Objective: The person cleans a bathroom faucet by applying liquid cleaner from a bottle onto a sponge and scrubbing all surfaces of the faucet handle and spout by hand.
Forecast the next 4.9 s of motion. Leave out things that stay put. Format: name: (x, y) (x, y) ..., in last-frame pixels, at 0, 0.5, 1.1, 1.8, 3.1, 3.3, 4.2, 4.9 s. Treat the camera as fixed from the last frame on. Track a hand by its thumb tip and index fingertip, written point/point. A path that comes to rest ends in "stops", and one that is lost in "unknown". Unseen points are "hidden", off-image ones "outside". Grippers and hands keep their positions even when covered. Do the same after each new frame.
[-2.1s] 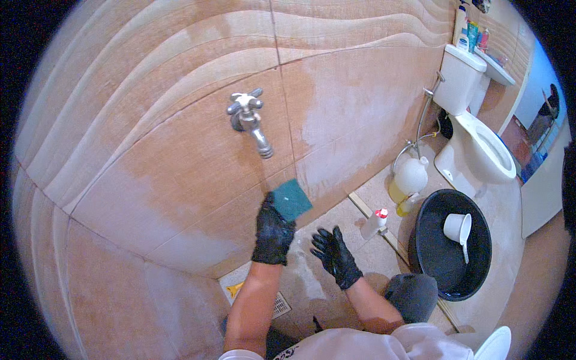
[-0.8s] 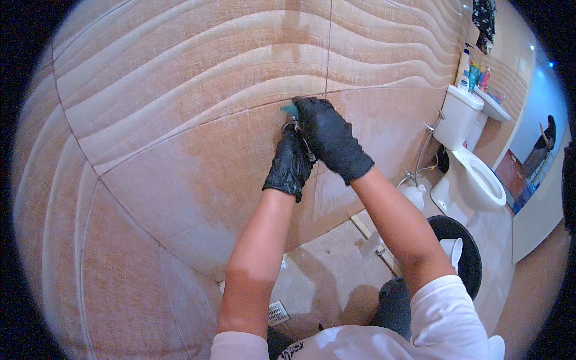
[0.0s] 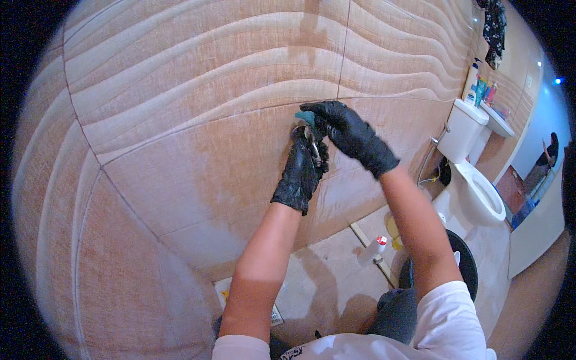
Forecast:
green scouring pad: (306, 118) (307, 142) (304, 136) (292, 142) (307, 130) (307, 138) (299, 139) (299, 136)
left hand: (306, 125)/(327, 122) (295, 130)/(318, 129) (298, 127)/(323, 136) (287, 138)/(305, 137) (302, 121)/(307, 117) (301, 113)/(304, 113) (289, 111)/(300, 114) (285, 109)/(294, 113)
right hand: (317, 128)/(305, 110) (308, 156)/(319, 129) (306, 132)/(304, 134) (306, 138)/(301, 129) (308, 140)/(300, 130) (308, 138)/(304, 129) (297, 144)/(296, 128) (297, 143)/(301, 129)

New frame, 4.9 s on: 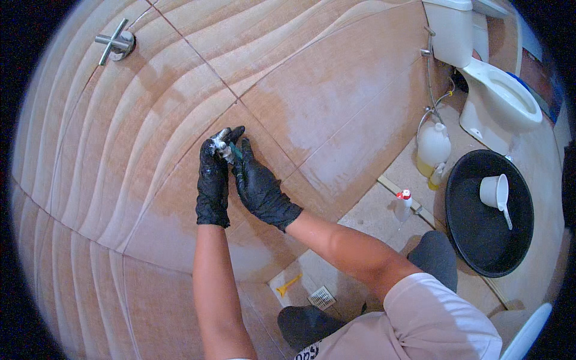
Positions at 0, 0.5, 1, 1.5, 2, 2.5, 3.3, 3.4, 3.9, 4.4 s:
green scouring pad: (236, 153) (235, 153) (237, 158) (240, 150) (241, 156) (241, 152) (250, 158) (246, 162) (255, 157) (254, 161)
left hand: (208, 140)/(230, 128) (211, 141)/(233, 130) (216, 140)/(236, 128) (220, 139)/(240, 127) (219, 138)/(238, 126) (220, 137)/(240, 126) (225, 138)/(241, 125) (227, 137)/(243, 126) (220, 136)/(241, 124) (218, 140)/(237, 127)
right hand: (235, 162)/(236, 143) (241, 171)/(240, 144) (243, 172)/(245, 149) (243, 165)/(250, 151) (250, 171)/(251, 140) (247, 168)/(253, 151) (252, 160)/(242, 160) (249, 156)/(241, 158) (254, 157)/(245, 161) (256, 169)/(246, 167)

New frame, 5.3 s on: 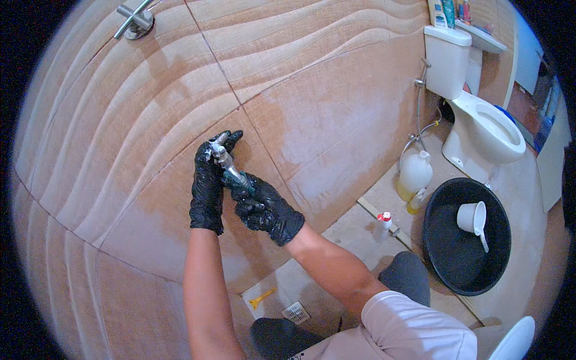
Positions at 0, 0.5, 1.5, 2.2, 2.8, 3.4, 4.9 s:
green scouring pad: (239, 183) (231, 144) (221, 132) (240, 156) (235, 140) (224, 129) (244, 148)
left hand: (212, 139)/(232, 128) (217, 139)/(234, 129) (207, 146)/(218, 141) (211, 140)/(225, 140) (205, 144)/(220, 137) (214, 139)/(224, 133) (226, 146)/(228, 150)
right hand: (243, 172)/(231, 177) (238, 164)/(237, 148) (224, 141)/(211, 121) (230, 148)/(225, 126) (222, 135)/(229, 112) (217, 136)/(212, 129) (226, 136)/(221, 128)

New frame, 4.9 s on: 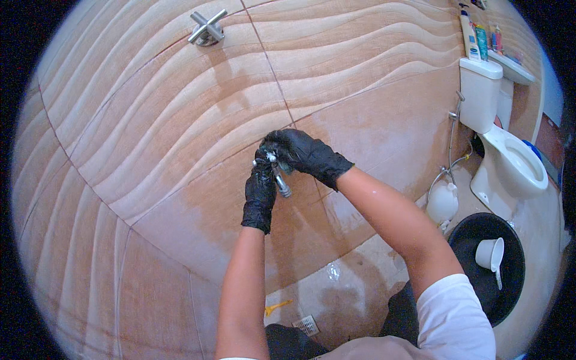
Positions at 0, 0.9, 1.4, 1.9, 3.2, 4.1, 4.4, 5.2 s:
green scouring pad: (284, 165) (286, 167) (285, 166) (268, 157) (263, 157) (306, 190) (297, 193) (263, 164)
left hand: (266, 161)/(267, 165) (266, 158)/(274, 169) (267, 164)/(273, 165) (256, 163)/(261, 157) (237, 166)/(255, 162) (285, 197)/(287, 189) (296, 199)/(298, 200) (279, 165)/(273, 159)
right hand: (270, 152)/(265, 144) (269, 152)/(263, 146) (268, 151)/(263, 149) (269, 150)/(265, 139) (267, 162)/(258, 147) (313, 199)/(309, 187) (311, 207)/(303, 194) (253, 145)/(244, 135)

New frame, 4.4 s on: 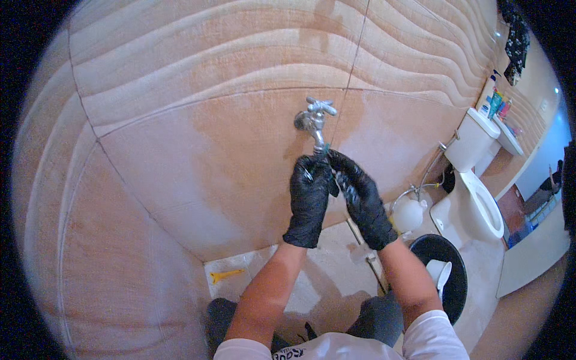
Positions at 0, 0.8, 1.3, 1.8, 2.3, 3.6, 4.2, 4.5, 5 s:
green scouring pad: (326, 155) (301, 111) (302, 115) (303, 118) (296, 117) (292, 119) (297, 130) (289, 131) hidden
left hand: (321, 161)/(322, 163) (319, 119)/(313, 110) (308, 116)/(303, 106) (303, 112)/(300, 121) (305, 116)/(302, 119) (290, 118)/(296, 118) (295, 136)/(296, 132) (287, 132)/(291, 123) (300, 152)/(301, 146)
right hand: (340, 174)/(334, 158) (322, 86)/(302, 72) (301, 80)/(288, 77) (310, 88)/(301, 87) (297, 103)/(290, 104) (296, 98)/(290, 96) (299, 98)/(288, 100) (296, 101)/(290, 103) (307, 100)/(300, 95)

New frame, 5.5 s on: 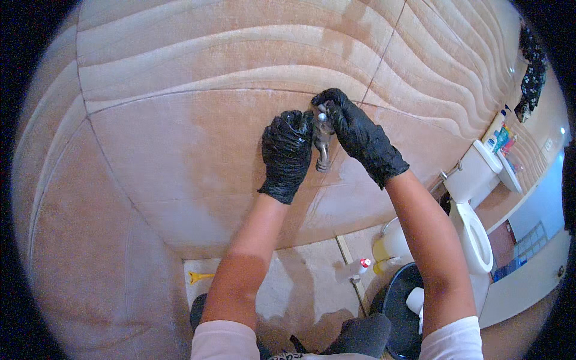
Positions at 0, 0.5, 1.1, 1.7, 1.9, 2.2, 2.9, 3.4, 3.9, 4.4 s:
green scouring pad: hidden hidden (306, 131) (304, 138) (305, 136) (305, 134) (283, 121) (267, 112) (294, 119) (295, 109)
left hand: (304, 128)/(305, 122) (304, 142)/(304, 140) (299, 139)/(308, 126) (295, 141)/(305, 127) (299, 130)/(313, 110) (296, 141)/(308, 122) (276, 142)/(272, 142) (276, 121)/(278, 107) (306, 134)/(311, 115) (302, 128)/(319, 110)
right hand: (328, 110)/(321, 103) (329, 109)/(324, 101) (327, 107)/(322, 102) (324, 107)/(322, 102) (324, 106)/(321, 104) (323, 107)/(321, 103) (295, 109)/(303, 95) (298, 104)/(306, 91) (327, 99)/(322, 98) (326, 99)/(327, 91)

